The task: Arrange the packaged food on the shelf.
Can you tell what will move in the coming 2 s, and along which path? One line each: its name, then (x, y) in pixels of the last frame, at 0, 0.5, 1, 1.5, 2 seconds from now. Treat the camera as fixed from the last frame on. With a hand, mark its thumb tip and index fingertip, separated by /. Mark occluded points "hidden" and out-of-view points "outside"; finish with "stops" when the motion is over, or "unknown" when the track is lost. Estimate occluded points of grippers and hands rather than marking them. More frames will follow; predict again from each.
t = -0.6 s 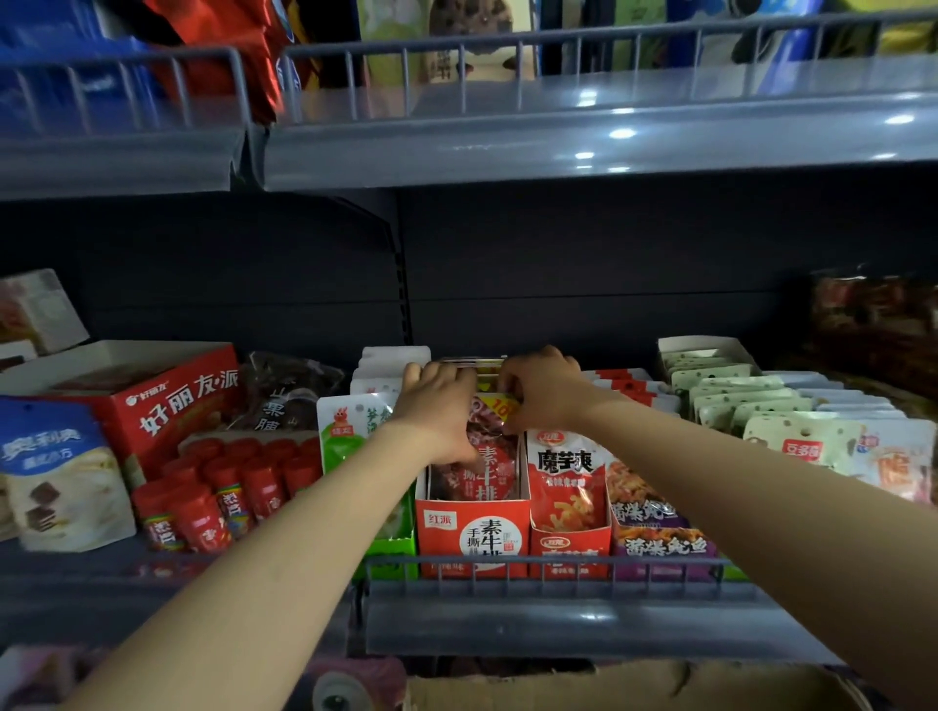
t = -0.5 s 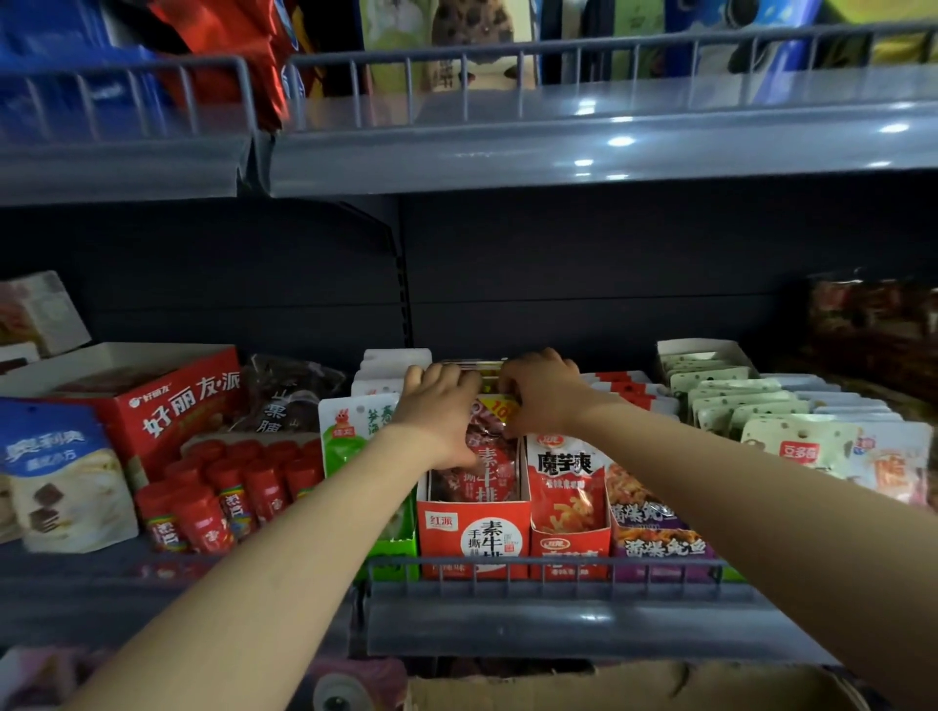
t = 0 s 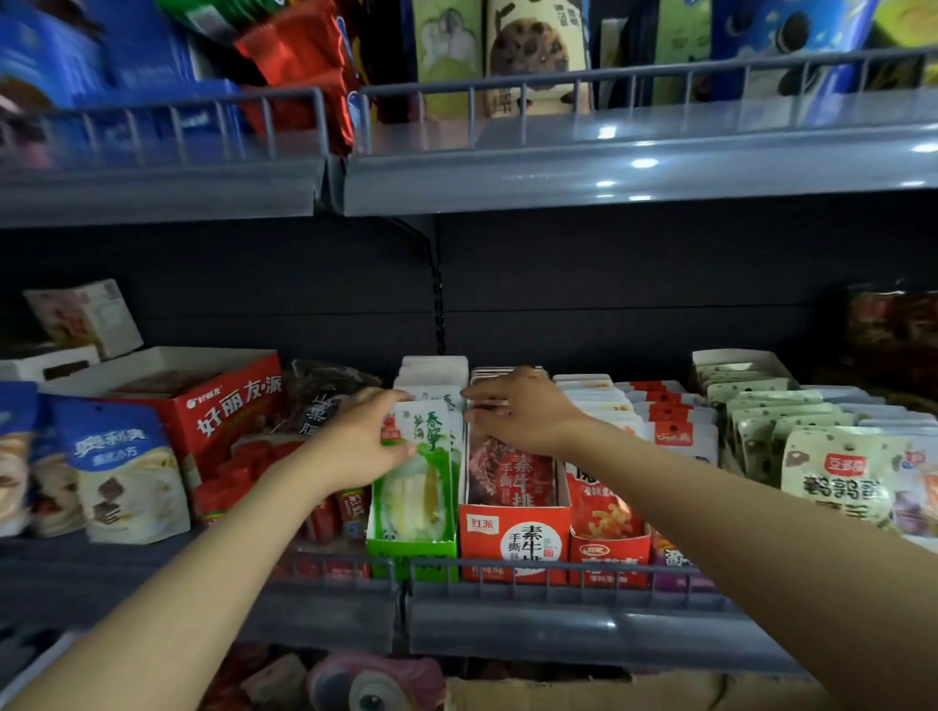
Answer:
left hand: (416, 444)/(416, 389) (420, 476)/(423, 396) (415, 456)/(409, 423) (431, 492)/(398, 431) (435, 507)/(430, 492)
right hand: (464, 409)/(458, 385) (433, 459)/(441, 406) (432, 445)/(446, 422) (437, 424)/(438, 386) (433, 442)/(445, 420)

